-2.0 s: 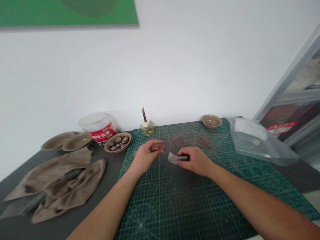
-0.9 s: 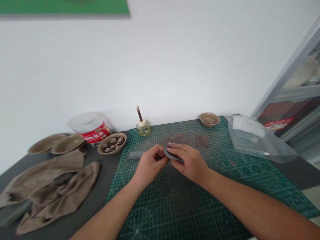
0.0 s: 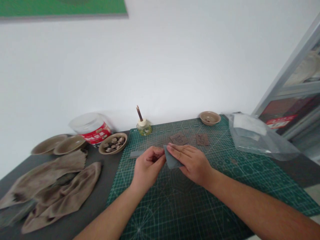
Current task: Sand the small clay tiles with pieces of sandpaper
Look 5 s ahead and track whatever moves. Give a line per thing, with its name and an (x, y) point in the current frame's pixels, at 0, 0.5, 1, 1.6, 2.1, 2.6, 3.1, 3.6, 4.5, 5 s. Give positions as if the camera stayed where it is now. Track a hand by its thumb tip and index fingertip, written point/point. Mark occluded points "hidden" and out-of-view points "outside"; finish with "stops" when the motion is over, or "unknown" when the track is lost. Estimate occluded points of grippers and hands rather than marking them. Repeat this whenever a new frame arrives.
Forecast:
square grey sandpaper with pale back: (171, 158) (182, 146) (174, 154) (179, 148) (182, 153) (182, 156) (176, 154) (173, 157) (180, 154) (179, 154)
left hand: (167, 155)/(165, 157) (168, 154)/(166, 152) (169, 156)/(167, 158) (170, 154)/(167, 155) (171, 155)/(171, 152) (173, 157)/(171, 156) (170, 158)/(167, 158) (170, 159)/(167, 160) (170, 157)/(166, 158) (170, 157)/(164, 158)
right hand: (177, 163)/(167, 148) (180, 150)/(174, 144) (180, 160)/(167, 149) (181, 152)/(172, 144) (180, 156)/(182, 154) (178, 160)/(181, 158) (174, 159)/(171, 155) (175, 162)/(168, 152) (176, 157)/(170, 151) (175, 157)/(169, 150)

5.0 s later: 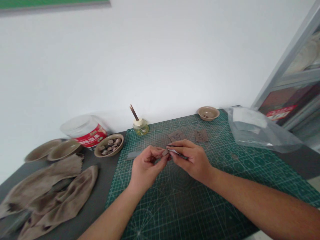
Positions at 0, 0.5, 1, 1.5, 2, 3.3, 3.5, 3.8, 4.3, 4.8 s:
square grey sandpaper with pale back: (177, 153) (175, 154) (180, 147) (180, 145) (174, 154) (175, 159) (176, 157) stops
small brown clay piece: (167, 151) (165, 150) (164, 148) (168, 148) (167, 156) (166, 158) stops
left hand: (167, 157)/(161, 158) (166, 155)/(163, 155) (165, 153)/(161, 154) (169, 156)/(167, 150) (171, 162)/(166, 157) (172, 165)/(167, 161) stops
right hand: (172, 157)/(166, 150) (172, 157)/(165, 149) (175, 149)/(170, 146) (176, 151)/(174, 149) (171, 159)/(167, 156) (171, 163)/(168, 160) (174, 159)/(169, 157) stops

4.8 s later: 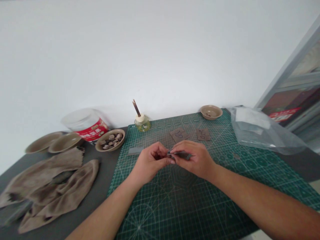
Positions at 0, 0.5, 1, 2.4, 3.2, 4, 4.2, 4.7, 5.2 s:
square grey sandpaper with pale back: (179, 155) (178, 155) (178, 156) (180, 154) (178, 158) (187, 148) (174, 171) (173, 173) (174, 174)
small brown clay piece: (169, 155) (168, 154) (168, 155) (169, 155) (167, 154) (164, 145) (159, 140) (168, 151) (172, 158)
left hand: (175, 162)/(166, 158) (173, 160)/(165, 157) (174, 161)/(167, 157) (173, 161)/(170, 155) (171, 159)/(168, 154) (161, 147)/(162, 141) (158, 143)/(157, 139) (167, 155)/(166, 150) (170, 161)/(169, 159)
right hand: (175, 158)/(172, 155) (175, 159)/(172, 157) (175, 160)/(173, 158) (176, 157)/(172, 155) (174, 161)/(170, 160) (181, 151)/(182, 150) (172, 171)/(171, 164) (173, 172)/(170, 160) (174, 163)/(176, 160)

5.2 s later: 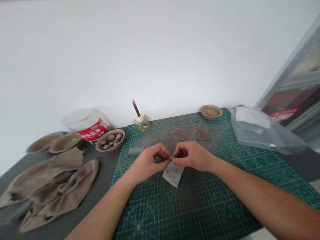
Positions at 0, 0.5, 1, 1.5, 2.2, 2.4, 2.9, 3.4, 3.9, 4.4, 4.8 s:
square grey sandpaper with pale back: (174, 173) (172, 180) stops
small brown clay piece: (171, 157) (172, 173) (173, 174) (175, 180) (177, 177) (171, 173) (176, 177) (172, 173) (173, 179) (175, 171) (175, 177)
left hand: (170, 161)/(169, 159) (170, 178)/(172, 172) (170, 188)/(171, 171) (170, 189)/(172, 169) stops
right hand: (174, 163)/(175, 160) (176, 180)/(175, 176) (176, 181)/(177, 182) (178, 183)/(179, 184) (180, 183)/(180, 184) (177, 178)/(178, 179) (178, 183)/(178, 184) (176, 179)/(177, 180) (177, 184)/(177, 184) (177, 178)/(178, 178) (176, 181)/(178, 181)

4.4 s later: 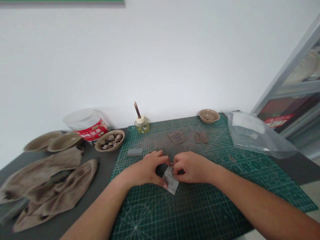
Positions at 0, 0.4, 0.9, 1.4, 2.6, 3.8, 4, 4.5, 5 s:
square grey sandpaper with pale back: (171, 181) (171, 181) (171, 180) (171, 181) (173, 179) (163, 166) (155, 153) (158, 147) (158, 147)
small brown clay piece: (173, 173) (173, 179) (173, 172) (173, 175) (174, 155) (203, 166) (202, 166) (203, 165) (202, 168)
left hand: (170, 191)/(171, 169) (169, 191)/(171, 169) (169, 191)/(171, 169) (169, 191)/(172, 169) (168, 189)/(173, 166) (166, 175)/(156, 156) (159, 158)/(149, 144) (149, 154)/(157, 146) (135, 154)/(136, 150)
right hand: (176, 180)/(176, 180) (175, 183)/(176, 182) (175, 178)/(178, 178) (175, 180)/(176, 180) (177, 159)/(176, 156) (206, 171)/(205, 168) (205, 171)/(205, 168) (205, 170)/(205, 167) (204, 172)/(204, 169)

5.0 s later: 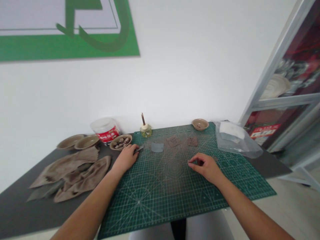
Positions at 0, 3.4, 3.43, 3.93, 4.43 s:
small grey sandpaper strip: (139, 149) (140, 157) (140, 157) (143, 157) (162, 162)
left hand: (140, 153)/(140, 151) (146, 159)/(145, 159) (146, 159)/(145, 159) (148, 159)/(148, 158) (163, 162)/(163, 163)

